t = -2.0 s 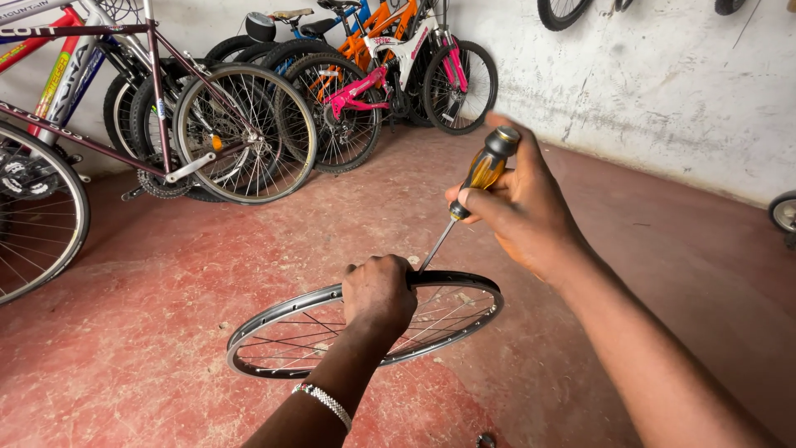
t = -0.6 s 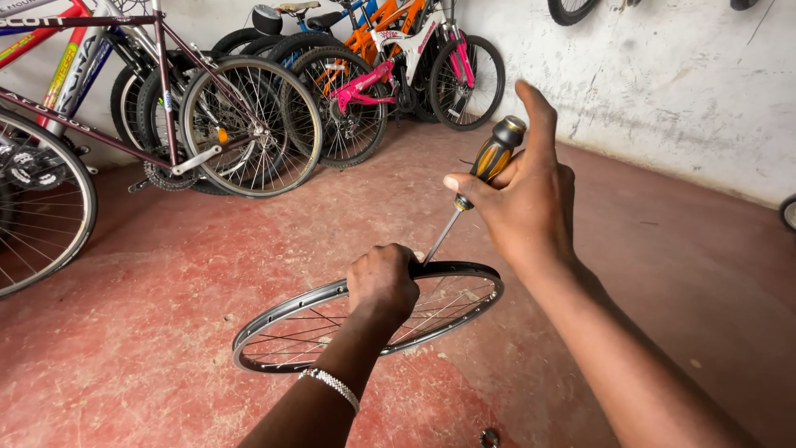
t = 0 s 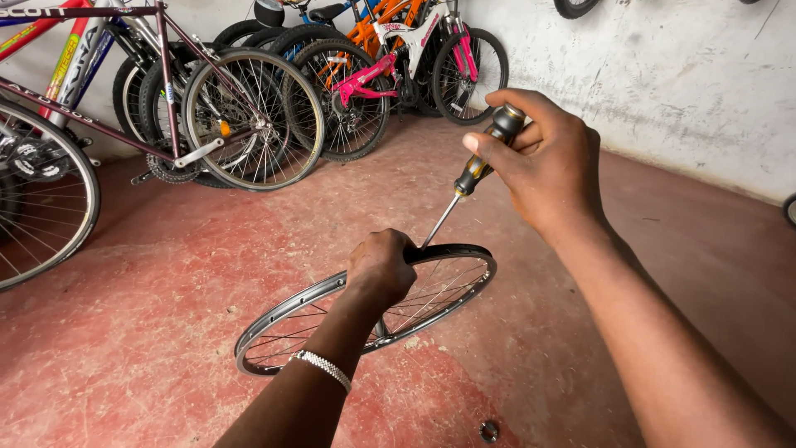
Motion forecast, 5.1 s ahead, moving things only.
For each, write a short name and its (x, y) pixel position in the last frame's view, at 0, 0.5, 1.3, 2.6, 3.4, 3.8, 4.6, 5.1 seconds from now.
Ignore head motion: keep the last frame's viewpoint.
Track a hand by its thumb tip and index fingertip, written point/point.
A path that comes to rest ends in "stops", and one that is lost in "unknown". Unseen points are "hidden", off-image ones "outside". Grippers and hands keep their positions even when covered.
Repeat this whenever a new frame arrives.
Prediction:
bicycle wheel without a tire: (368, 310) (370, 313) (371, 314) (369, 314) (368, 316) (362, 316) (356, 319) (356, 321)
screwdriver with black and yellow handle: (471, 175) (461, 175) (470, 180) (459, 175) (470, 179) (473, 182) (510, 193) (499, 200)
left hand: (399, 267)/(413, 263) (406, 269)/(417, 267) (412, 276)/(418, 272) (414, 276)/(416, 269) (422, 283)/(416, 267) (419, 280)/(411, 263) (411, 287)/(415, 281) (411, 293)/(417, 286)
right hand: (476, 146)/(488, 104) (477, 148)/(465, 93) (475, 130)/(509, 131) (440, 148)/(482, 136) (462, 153)/(486, 154) (477, 118)/(513, 156) (495, 177)/(511, 181) (487, 188)/(500, 189)

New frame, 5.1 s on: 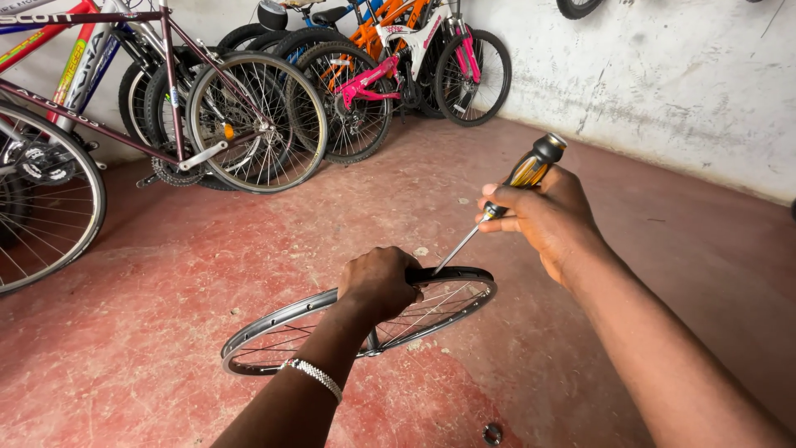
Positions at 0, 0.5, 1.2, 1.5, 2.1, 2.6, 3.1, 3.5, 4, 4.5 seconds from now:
bicycle wheel without a tire: (359, 322) (361, 322) (388, 325) (390, 320) stops
screwdriver with black and yellow handle: (502, 202) (495, 195) (481, 177) (471, 165) (477, 167) (479, 166) (484, 165) (485, 166) (488, 168) (490, 173)
left hand: (414, 295)/(420, 287) (417, 294)/(422, 285) (432, 296)/(439, 278) (431, 292)/(436, 278) (431, 286)/(437, 271) (432, 286)/(440, 269) (434, 288)/(439, 273) stops
right hand: (490, 190)/(503, 191) (491, 193)/(501, 179) (465, 178)/(494, 164) (469, 175)/(515, 68) (473, 168)/(496, 138) (470, 139)/(486, 131) (474, 153)/(517, 71) (483, 144)/(522, 50) (493, 132)/(506, 74) (492, 127)/(512, 82)

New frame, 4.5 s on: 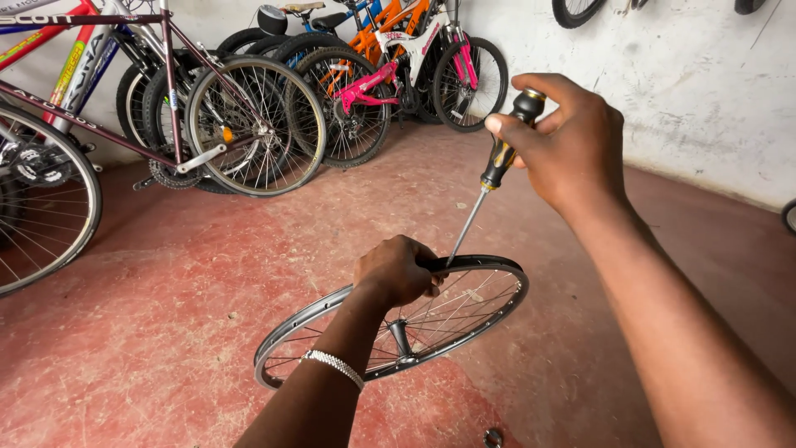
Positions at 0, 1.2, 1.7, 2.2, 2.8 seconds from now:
screwdriver with black and yellow handle: (493, 175) (501, 178) (511, 190) (500, 181) (501, 184)
left hand: (436, 288)/(440, 279) (452, 282)/(443, 282) (444, 284)/(433, 287) (450, 278)/(439, 288) (447, 298)/(443, 290)
right hand: (495, 130)/(515, 86) (506, 137)/(514, 95) (519, 124)/(557, 144) (510, 152)/(509, 107) (492, 135)/(530, 128)

